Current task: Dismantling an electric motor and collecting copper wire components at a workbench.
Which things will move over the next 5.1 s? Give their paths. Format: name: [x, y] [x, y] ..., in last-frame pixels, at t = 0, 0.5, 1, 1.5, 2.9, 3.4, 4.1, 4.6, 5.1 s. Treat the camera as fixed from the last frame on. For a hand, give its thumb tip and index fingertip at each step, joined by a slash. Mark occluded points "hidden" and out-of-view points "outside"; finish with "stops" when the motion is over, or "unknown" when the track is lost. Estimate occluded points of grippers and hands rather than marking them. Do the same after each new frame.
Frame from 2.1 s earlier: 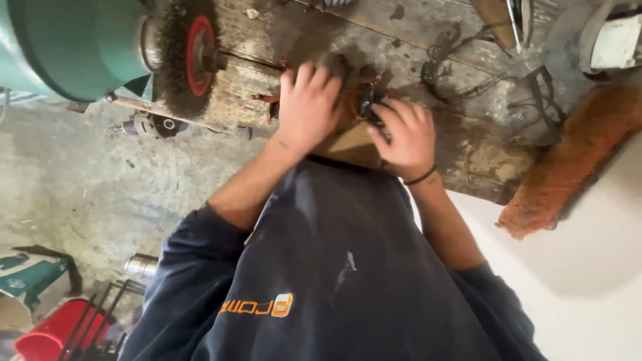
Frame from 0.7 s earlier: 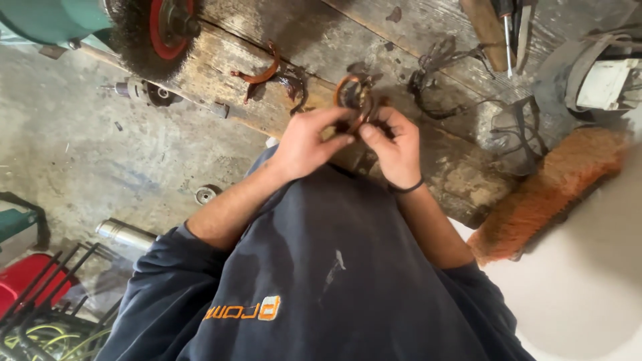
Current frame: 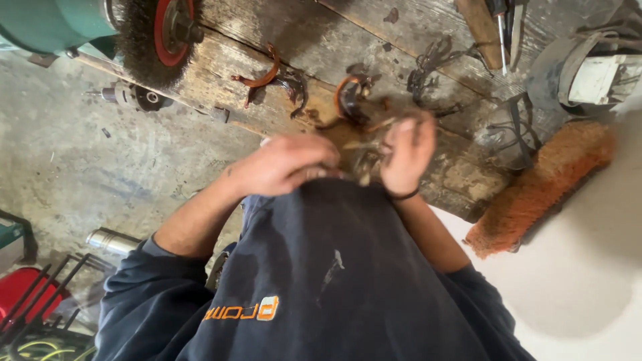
dark copper coil piece with ties: [356, 152] [350, 156] [348, 158] [313, 149] [337, 142] [288, 101] [305, 111] [281, 76] [275, 91]
left hand: [324, 173]/[331, 162] [329, 167]/[338, 150] [340, 166]/[344, 162] [311, 140]/[321, 142] [322, 141]/[320, 129] [290, 108]/[293, 102] [314, 126]/[316, 108] [272, 94]/[275, 73] [289, 121]/[290, 104]
right hand: [406, 123]/[400, 117] [378, 152]/[371, 140] [355, 167]/[349, 152] [380, 143]/[375, 135] [364, 148]/[350, 149] [346, 74]/[350, 58] [314, 132]/[315, 108] [336, 134]/[337, 117] [320, 139]/[326, 132]

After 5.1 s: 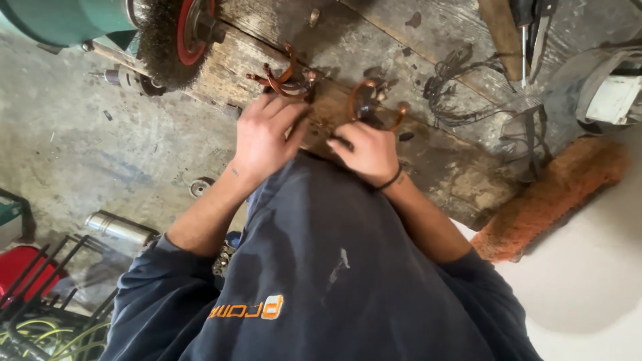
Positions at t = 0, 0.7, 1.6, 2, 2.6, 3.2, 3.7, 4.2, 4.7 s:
dark copper coil piece: hidden [353, 137] [363, 161] [364, 168] [365, 158] [358, 135] [306, 128] [315, 132] [341, 158]
left hand: [303, 123]/[305, 106] [344, 153]/[343, 141] [341, 162]/[347, 153] [339, 169]/[348, 161] [352, 167]/[352, 154] [349, 143]/[346, 137] [304, 130]/[314, 136] [306, 141]/[312, 127] [322, 157]/[327, 141]
right hand: [332, 141]/[339, 134] [379, 138]/[368, 120] [381, 165]/[361, 151] [371, 183]/[361, 171] [383, 157]/[376, 154] [375, 139]/[372, 139] [359, 123]/[367, 120] [351, 53]/[346, 18] [360, 151]/[350, 147]

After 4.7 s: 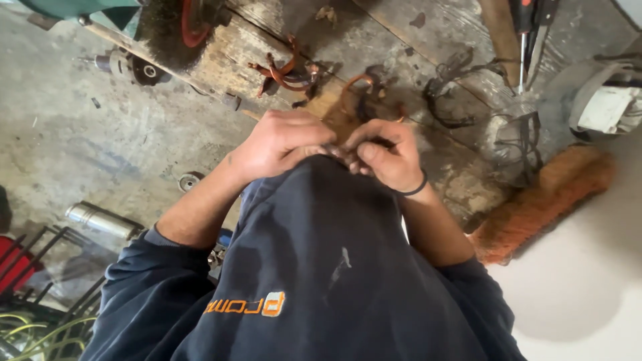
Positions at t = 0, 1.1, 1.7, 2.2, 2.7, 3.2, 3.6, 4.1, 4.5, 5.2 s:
bunch of copper wire windings: [285, 75] [301, 72] [290, 77] [290, 77] [290, 77] [290, 77] [290, 77] [296, 76] [290, 80] [302, 88]
curved bright copper coil piece: [347, 91] [347, 91] [355, 82] [336, 100] [335, 107] stops
dark copper coil piece: [343, 152] [308, 80] [290, 88] [290, 88] [290, 88] [290, 88] hidden hidden hidden hidden
left hand: [325, 149]/[330, 134] [302, 100]/[303, 78] [346, 132]/[352, 116] [335, 144]/[341, 137] [343, 147]/[356, 128] [352, 131]/[368, 118] [328, 121]/[329, 108] [281, 106]/[288, 83] [290, 91]/[279, 48] [316, 107]/[288, 47]
right hand: [362, 146]/[352, 142] [386, 120]/[393, 105] [374, 88]/[382, 84] [381, 67]/[387, 65] [401, 90]/[404, 74] [403, 95]/[409, 83] [379, 130]/[384, 112] [382, 144]/[394, 124] [377, 131]/[386, 122] [368, 124]/[372, 114]

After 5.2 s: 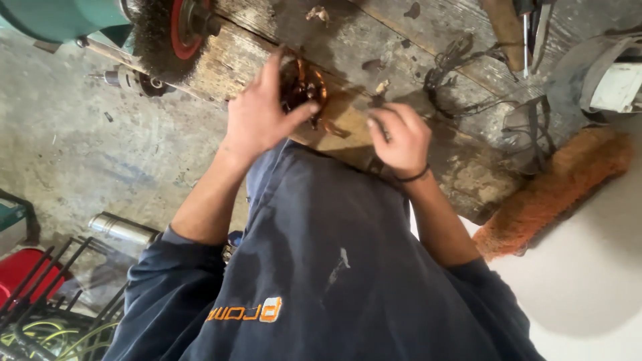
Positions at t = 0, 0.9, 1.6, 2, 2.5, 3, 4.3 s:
bunch of copper wire windings: [299, 90] [329, 102] [327, 93] [313, 103] [267, 97] [298, 111] [261, 185]
curved bright copper coil piece: [326, 118] hidden hidden hidden [333, 100] [321, 99] hidden
left hand: [314, 109]/[282, 52] [325, 113]/[324, 56] [327, 105]/[325, 64] [318, 104]/[313, 77] [276, 99]/[269, 81] [301, 102]/[299, 83] [256, 188]/[247, 164]
right hand: [367, 121]/[370, 112] [393, 94]/[403, 81] [385, 118]/[389, 107] [340, 134]/[346, 109] [323, 138]/[331, 126] [327, 129]/[324, 120] [311, 171]/[308, 162]

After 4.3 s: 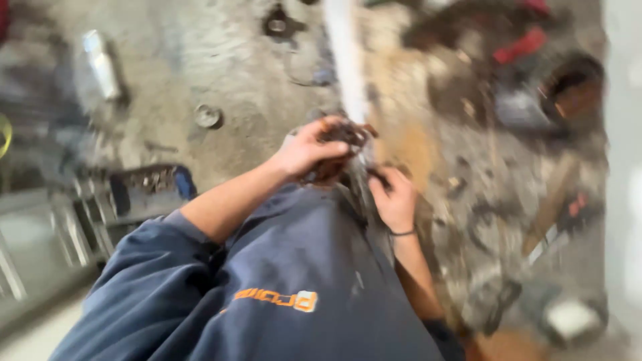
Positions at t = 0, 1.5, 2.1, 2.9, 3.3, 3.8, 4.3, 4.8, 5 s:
bunch of copper wire windings: [339, 148] outside outside [145, 151] [179, 159] [43, 166] outside outside outside
left hand: [344, 145]/[351, 127] outside [2, 108]/outside [149, 150]/[138, 144] [181, 156]/[178, 152] [58, 165]/[37, 153] outside outside outside
right hand: [373, 176]/[377, 169] [167, 11]/[172, 13] [108, 37]/[113, 38] [241, 123]/[239, 119] [255, 135]/[254, 132] [218, 83]/[224, 75] outside outside outside

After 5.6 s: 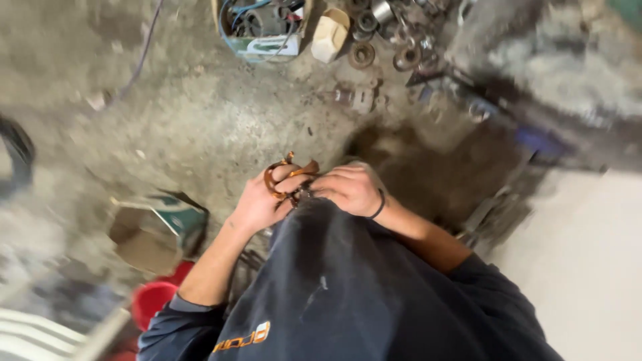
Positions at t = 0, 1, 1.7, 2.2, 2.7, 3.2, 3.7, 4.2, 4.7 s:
bunch of copper wire windings: [292, 180] [452, 262] [480, 263] [488, 216] [482, 201] [440, 282] [353, 318] [361, 321] [459, 242]
left hand: [297, 197]/[306, 176] [434, 271]/[466, 273] [455, 265]/[484, 281] [466, 217]/[492, 231] [462, 192]/[478, 220] [433, 266]/[429, 291] [354, 302]/[339, 321] [357, 305]/[347, 331] [446, 236]/[461, 256]
right hand: [316, 195]/[317, 186] [454, 278]/[440, 265] [484, 297]/[489, 292] [491, 251]/[497, 246] [483, 236]/[483, 245] [385, 304]/[376, 300] [289, 308]/[284, 299] [292, 320]/[282, 350] [401, 287]/[424, 314]

